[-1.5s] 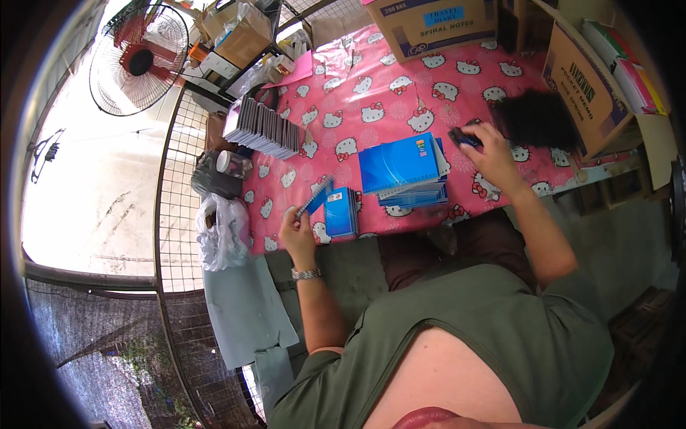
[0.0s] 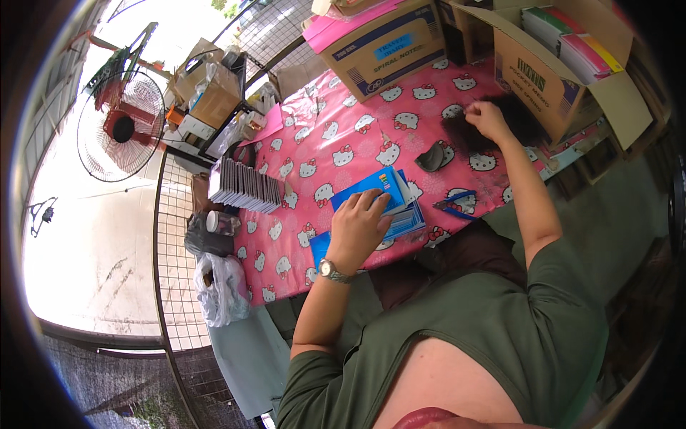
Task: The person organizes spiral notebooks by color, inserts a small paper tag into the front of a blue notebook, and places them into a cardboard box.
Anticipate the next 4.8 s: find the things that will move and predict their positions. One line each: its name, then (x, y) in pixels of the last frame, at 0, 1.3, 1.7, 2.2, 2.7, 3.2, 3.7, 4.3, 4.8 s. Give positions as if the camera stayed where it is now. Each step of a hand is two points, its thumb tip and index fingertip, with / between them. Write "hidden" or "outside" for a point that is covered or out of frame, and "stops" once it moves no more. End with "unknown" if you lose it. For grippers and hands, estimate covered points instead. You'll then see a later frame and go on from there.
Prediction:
dark green rubber pad: (431, 158) hidden hidden (429, 156) (385, 159) (384, 146) (379, 159) (354, 160) (435, 153)
blue spiral notebook: (370, 194) (356, 181) (358, 184) (364, 180) (363, 182) (365, 186) (367, 183) (368, 183) (366, 168)
black spiral coil: (463, 114) (404, 162) (402, 167) (433, 172) (425, 171) (411, 180) (395, 170) (377, 172) (364, 141)
left hand: (390, 217)/(388, 197) (370, 176)/(368, 165) (375, 179)/(370, 163) (376, 182)/(373, 174) (374, 185)/(360, 173) (379, 185)/(360, 172) (376, 182)/(355, 170) (354, 182)/(342, 174) (346, 174)/(347, 179)
right hand: (468, 115)/(469, 113) (407, 165)/(395, 161) (395, 169)/(383, 153) (417, 154)/(425, 146) (379, 155)/(367, 165) (377, 155)/(370, 163) (376, 169)/(370, 166) (348, 161)/(348, 165) (427, 160)/(428, 141)

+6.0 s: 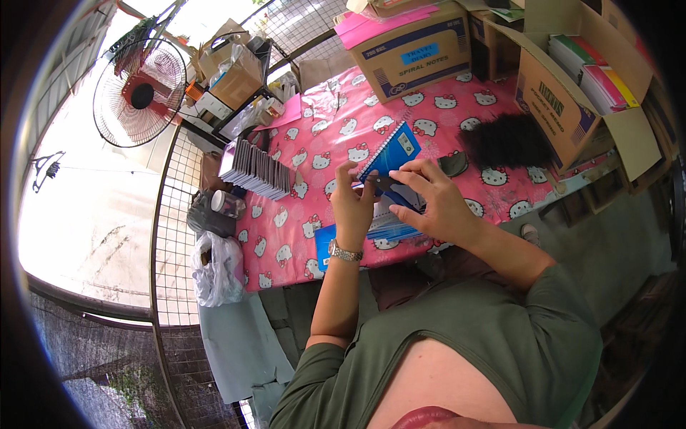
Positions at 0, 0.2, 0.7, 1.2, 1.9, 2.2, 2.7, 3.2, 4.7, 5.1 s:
blue-handled pliers: (397, 192) (391, 190) (392, 199) (449, 215) (457, 218) stops
blue spiral notebook: (388, 158) (384, 158) (368, 161) (323, 244) (356, 232) stops
white lined notebook: (383, 214) (383, 214) (383, 214) (383, 214) (384, 192) (370, 180) (382, 127) (429, 147) stops
blue spiral notebook: hidden hidden hidden hidden hidden (388, 194) (388, 194) (388, 194) (378, 181) (385, 181)
black spiral coil: (384, 144) (381, 144) (381, 145) (308, 238) hidden hidden hidden hidden hidden hidden
black spiral coil: hidden hidden hidden hidden hidden (484, 130) (444, 127) (475, 136) (420, 169) (436, 171)
left hand: (368, 170)/(361, 175) (367, 175)/(364, 176) (356, 186)/(352, 173) (308, 253)/(305, 253) (396, 219)/(397, 203) (378, 186)/(380, 175) (379, 134)/(377, 129) (406, 133)/(392, 115) (399, 182)/(395, 169) (395, 182)/(393, 174)
right hand: (398, 209)/(396, 173) (394, 207)/(393, 173) (392, 209)/(385, 189) (451, 222)/(450, 203) (488, 138)/(488, 134) (485, 127)/(484, 118) (447, 132)/(441, 125) (474, 142)/(473, 137) (414, 178)/(404, 158) (434, 142)/(439, 131)

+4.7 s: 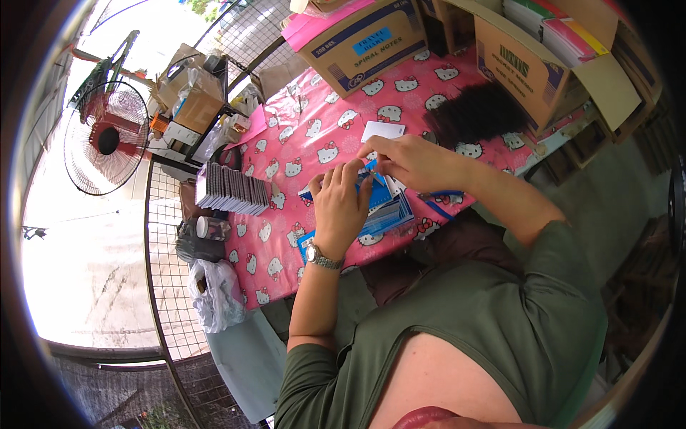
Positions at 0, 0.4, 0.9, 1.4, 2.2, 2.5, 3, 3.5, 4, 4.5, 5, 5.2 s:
blue-handled pliers: (437, 201) (437, 201) (437, 201) (437, 201) (437, 201) (437, 201) (437, 201) (437, 201) (429, 201) (340, 209) (394, 170) (426, 201)
dark green rubber pad: hidden (422, 149) (380, 148) (365, 162) (357, 157) (336, 145) (344, 172) (346, 158) (440, 156) stops
blue spiral notebook: (343, 181) (351, 180) (355, 186) (356, 186) (356, 180) (356, 186) (359, 190) (358, 188) (349, 176) (345, 171) (272, 224) (300, 256)
black spiral coil: (384, 161) (402, 159) (397, 168) (390, 175) (374, 167) (358, 165) (361, 176) (354, 176) (340, 156) (342, 159) (275, 218) hidden
left hand: (365, 178)/(359, 165) (362, 178)/(358, 170) (366, 184)/(349, 175) (370, 182)/(349, 169) (358, 178)/(338, 169) (342, 182)/(328, 177) (348, 197)/(333, 193) (338, 192)/(327, 192) (319, 189)/(319, 191) (328, 200)/(325, 196) (262, 243)/(256, 236) (283, 232)/(287, 230)
right hand: (380, 171)/(365, 153) (400, 128)/(404, 115) (391, 151)/(359, 151) (376, 162)/(357, 161) (361, 161)/(347, 161) (337, 143)/(321, 155) (358, 178)/(343, 176) (354, 161)/(346, 162) (433, 211)/(427, 189) (356, 220)/(343, 193) (407, 179)/(397, 154) (430, 205)/(423, 189)

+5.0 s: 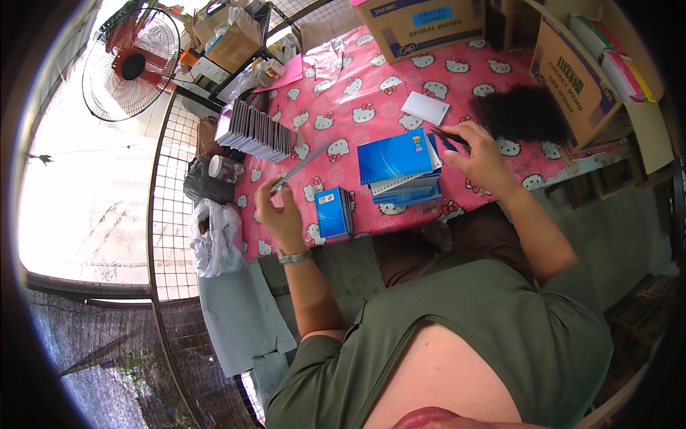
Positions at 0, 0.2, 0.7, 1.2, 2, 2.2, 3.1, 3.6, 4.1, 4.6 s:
blue-handled pliers: (451, 139) (461, 183) (465, 188) stops
blue spiral notebook: (299, 168) (317, 209) (328, 211) (330, 204) stops
blue spiral notebook: (393, 157) (393, 157) (393, 157) (393, 156) (377, 136) (380, 135) (394, 144) (394, 141) (393, 143) (402, 147)
black spiral coil: hidden hidden hidden hidden (500, 126) (499, 121) (477, 112) (445, 131) (439, 143) (438, 150)
left hand: (283, 187)/(279, 178) (305, 182)/(309, 180) (326, 214)/(319, 198) (395, 185)/(404, 165) (419, 133)/(389, 122) (414, 132)/(391, 123) (404, 139)/(406, 127) (411, 140)/(408, 131) (416, 145)/(413, 126) (403, 146)/(400, 135)
right hand: (450, 155)/(446, 128) (459, 189)/(456, 171) (508, 114)/(512, 107) (509, 79)/(510, 73) (500, 130)/(493, 121) (500, 124)/(492, 116) (482, 116)/(469, 104) (450, 133)/(437, 125) (437, 142)/(426, 119) (459, 155)/(461, 133)

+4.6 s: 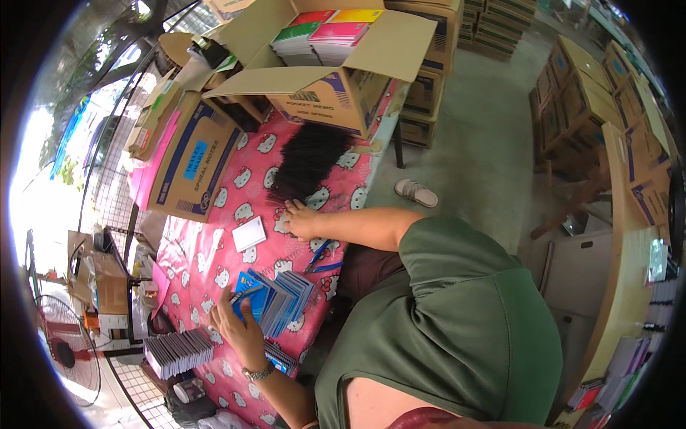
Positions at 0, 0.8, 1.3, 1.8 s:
dark green rubber pad: hidden (252, 229) (219, 286) (218, 292)
right hand: (301, 238)/(286, 223) (260, 240)/(255, 237) (229, 290)/(232, 290) (229, 297)/(230, 294)

